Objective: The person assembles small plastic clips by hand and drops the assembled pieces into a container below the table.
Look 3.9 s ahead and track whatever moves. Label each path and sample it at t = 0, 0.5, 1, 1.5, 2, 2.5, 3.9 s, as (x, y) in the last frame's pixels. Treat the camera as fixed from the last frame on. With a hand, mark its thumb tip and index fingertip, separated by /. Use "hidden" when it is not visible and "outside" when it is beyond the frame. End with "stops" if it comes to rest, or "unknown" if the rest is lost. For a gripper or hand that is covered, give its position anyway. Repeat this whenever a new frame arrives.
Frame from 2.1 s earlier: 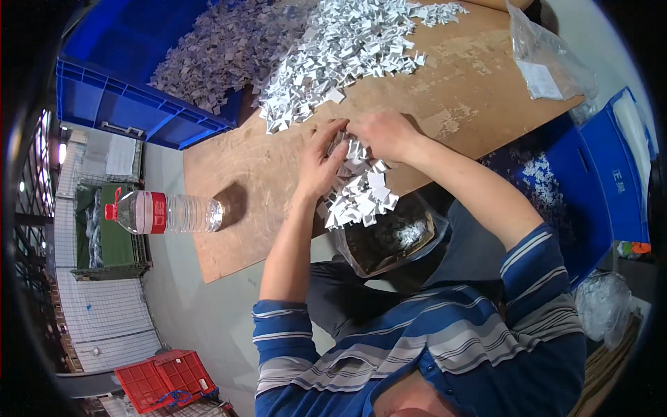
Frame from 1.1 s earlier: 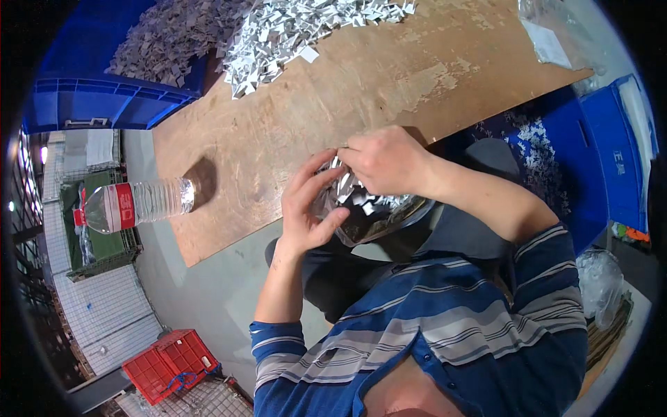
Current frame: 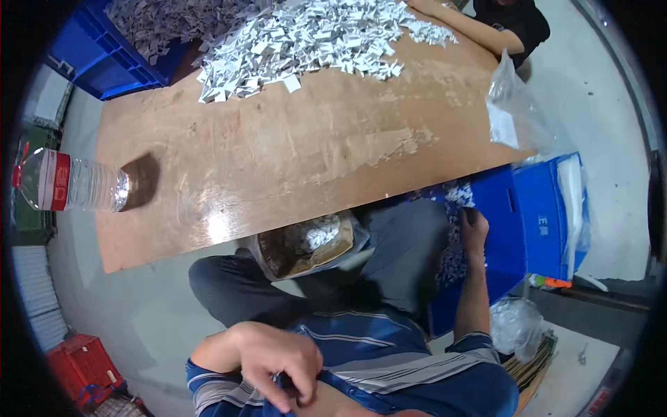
large pile of white plastic pieces: (313, 44) (313, 44) (313, 44) (313, 44) (325, 34) (302, 37) (300, 31)
left hand: (282, 412)/(301, 405) (380, 414)/(429, 378) (385, 365)/(415, 332) (350, 364)/(395, 321) (236, 96)/(219, 85) (247, 93)/(210, 73) (274, 109)/(242, 65)
right hand: (461, 216)/(465, 212) (418, 165)/(414, 167) (419, 155)/(418, 159) (411, 150)/(409, 146) (440, 36)/(454, 43) outside (324, 83)/(348, 43)

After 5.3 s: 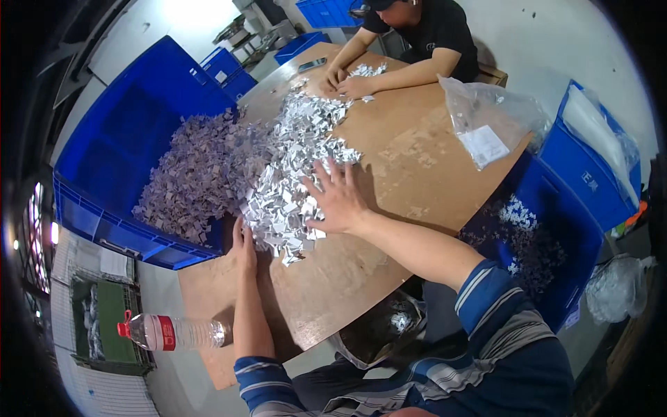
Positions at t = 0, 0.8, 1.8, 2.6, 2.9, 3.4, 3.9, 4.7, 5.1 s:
handful of small white plastic pieces: hidden hidden (317, 233) (313, 227) (312, 233) (309, 244) (315, 232) (319, 261) (331, 201)
left hand: (260, 229)/(244, 217) (317, 248)/(278, 223) (295, 252)/(289, 241) (302, 274)/(293, 270) (303, 268)/(295, 266) (303, 259)/(299, 257) (301, 257)/(294, 247) (305, 267)/(306, 258) (305, 255)/(301, 246)
right hand: (310, 220)/(306, 179) (303, 224)/(290, 192) (315, 231)/(304, 222) (314, 232)/(310, 232) (306, 235)/(295, 236) (303, 254)/(307, 249) (305, 228)/(305, 235) (321, 261)/(319, 252) (334, 212)/(327, 203)

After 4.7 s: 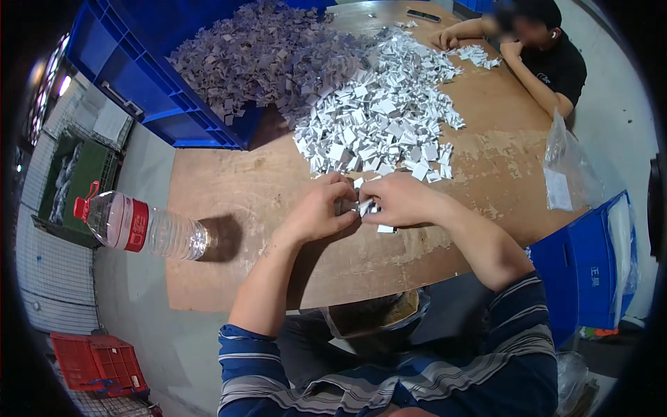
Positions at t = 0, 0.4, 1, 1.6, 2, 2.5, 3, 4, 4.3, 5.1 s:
handful of small white plastic pieces: (368, 207) (411, 151) (402, 163) (385, 181) (400, 166) (388, 190) (382, 185) (396, 157) (385, 176) (396, 166)
left hand: (348, 207)/(353, 198) (358, 194)/(359, 181) (359, 207)/(352, 193) (361, 201)/(350, 192) (361, 197)/(357, 183) (360, 193)/(362, 171) (361, 193)/(363, 173) (364, 201)/(360, 191) (358, 203)/(357, 190) (339, 189)/(342, 188)
right hand: (373, 209)/(371, 198) (410, 164)/(404, 151) (396, 176)/(392, 164) (386, 185)/(389, 176) (388, 154)/(386, 158) (369, 177)/(370, 180) (370, 175)/(366, 172) (386, 157)/(387, 157) (382, 181)/(385, 177) (362, 184)/(366, 189)

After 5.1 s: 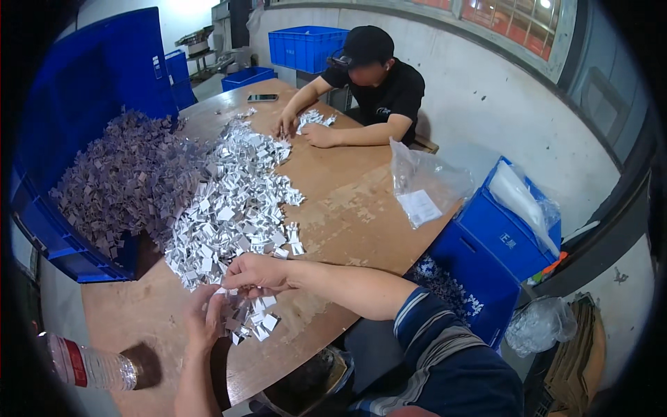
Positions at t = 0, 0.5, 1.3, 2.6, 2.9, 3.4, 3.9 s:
handful of small white plastic pieces: (255, 260) (258, 251) (248, 280) (251, 261) (246, 266) (242, 272) (250, 272)
left hand: (216, 297)/(218, 294) (207, 286)/(209, 288) (229, 295)/(225, 293) (235, 300)/(228, 291) (220, 295)/(215, 287) (230, 297)/(222, 283) (222, 294)/(214, 290)
right hand: (230, 287)/(235, 290) (241, 242)/(236, 245) (243, 286)/(241, 281) (241, 251)/(237, 254) (243, 269)/(239, 262) (243, 276)/(240, 268) (243, 274)/(241, 268)

